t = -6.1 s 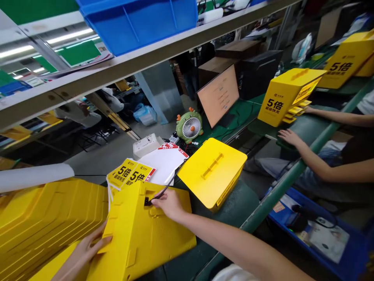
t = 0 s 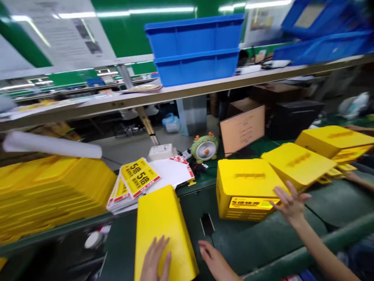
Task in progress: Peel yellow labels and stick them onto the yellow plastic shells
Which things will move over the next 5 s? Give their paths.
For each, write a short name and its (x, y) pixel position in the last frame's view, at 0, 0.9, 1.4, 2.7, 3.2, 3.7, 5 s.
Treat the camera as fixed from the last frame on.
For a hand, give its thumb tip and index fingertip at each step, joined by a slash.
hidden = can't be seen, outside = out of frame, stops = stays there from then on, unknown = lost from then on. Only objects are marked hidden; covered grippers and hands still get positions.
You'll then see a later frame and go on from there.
yellow plastic shell: (164, 237) (167, 245) (171, 242) stops
white backing sheet with red strip: (139, 176) (132, 177) (128, 178) (133, 182) (153, 175) (160, 173) (163, 176)
yellow printed label: (143, 180) (137, 180) (135, 175) (140, 178) (140, 180) (27, 218) (150, 231)
yellow printed label: (134, 169) (125, 172) (119, 180) (125, 186) (137, 199) (153, 179) (151, 181)
left hand: (167, 254)/(169, 239) (135, 201)/(136, 189) (140, 190)/(145, 183) (153, 200)/(154, 196) (133, 190)/(133, 191) (34, 241)/(28, 242) (140, 247)/(138, 244)
right hand: (301, 194)/(286, 184) (190, 261)/(189, 256) (178, 217)/(178, 215) (152, 188)/(154, 191) (164, 179)/(167, 183) (176, 174)/(178, 175) (170, 234)/(174, 221)

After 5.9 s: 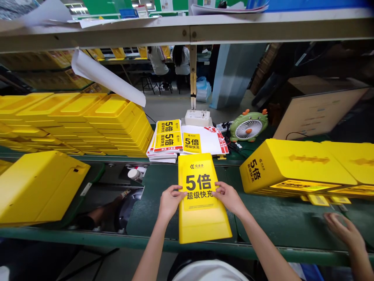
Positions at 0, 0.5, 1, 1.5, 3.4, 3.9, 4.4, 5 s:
yellow plastic shell: (202, 198) (202, 198) (201, 200) (203, 201) (181, 175) (214, 178) (215, 162) (216, 139)
white backing sheet with red strip: (204, 141) (204, 141) (204, 141) (204, 141) (204, 141) (204, 141) (204, 137) (221, 133)
yellow printed label: (192, 142) (192, 142) (192, 142) (192, 142) (192, 142) (192, 142) (192, 138) (202, 136)
left hand: (187, 192)/(183, 190) (187, 192)/(182, 190) (191, 208)/(180, 193) (214, 173)/(208, 158) unknown
right hand: (212, 192)/(213, 185) (213, 192)/(213, 187) (224, 200)/(229, 186) (226, 203)/(223, 194) (209, 196)/(205, 193) (212, 205)/(209, 195) unknown

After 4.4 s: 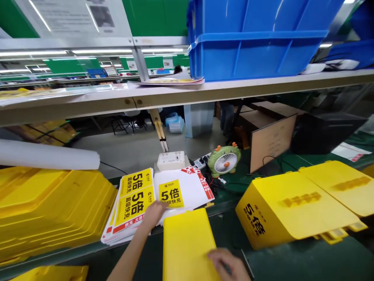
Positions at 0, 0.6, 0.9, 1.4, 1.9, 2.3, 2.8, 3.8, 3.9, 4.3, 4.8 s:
yellow plastic shell: (202, 271) (193, 234) stops
white backing sheet with red strip: (183, 190) (201, 186) (206, 176) (206, 174) (207, 175) (207, 174) (201, 182) (187, 198) stops
yellow printed label: (171, 195) (181, 195) hidden hidden hidden hidden (123, 204) (218, 271) (216, 270) (212, 270) (211, 268)
left hand: (165, 207)/(171, 203) (187, 202)/(186, 195) (186, 197)/(189, 198) (186, 197)/(186, 196) (184, 195)/(185, 196) (187, 196)/(187, 197) (96, 212)/(93, 212) outside outside outside outside

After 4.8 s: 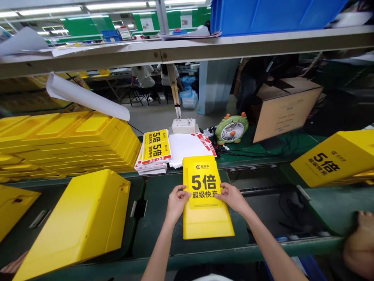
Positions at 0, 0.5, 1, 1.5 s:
left hand: (191, 193)/(186, 188) (191, 193)/(186, 189) (190, 193)/(185, 190) (216, 185)/(217, 172)
right hand: (215, 194)/(218, 187) (216, 194)/(218, 189) (218, 196)/(220, 190) (226, 209)/(223, 200)

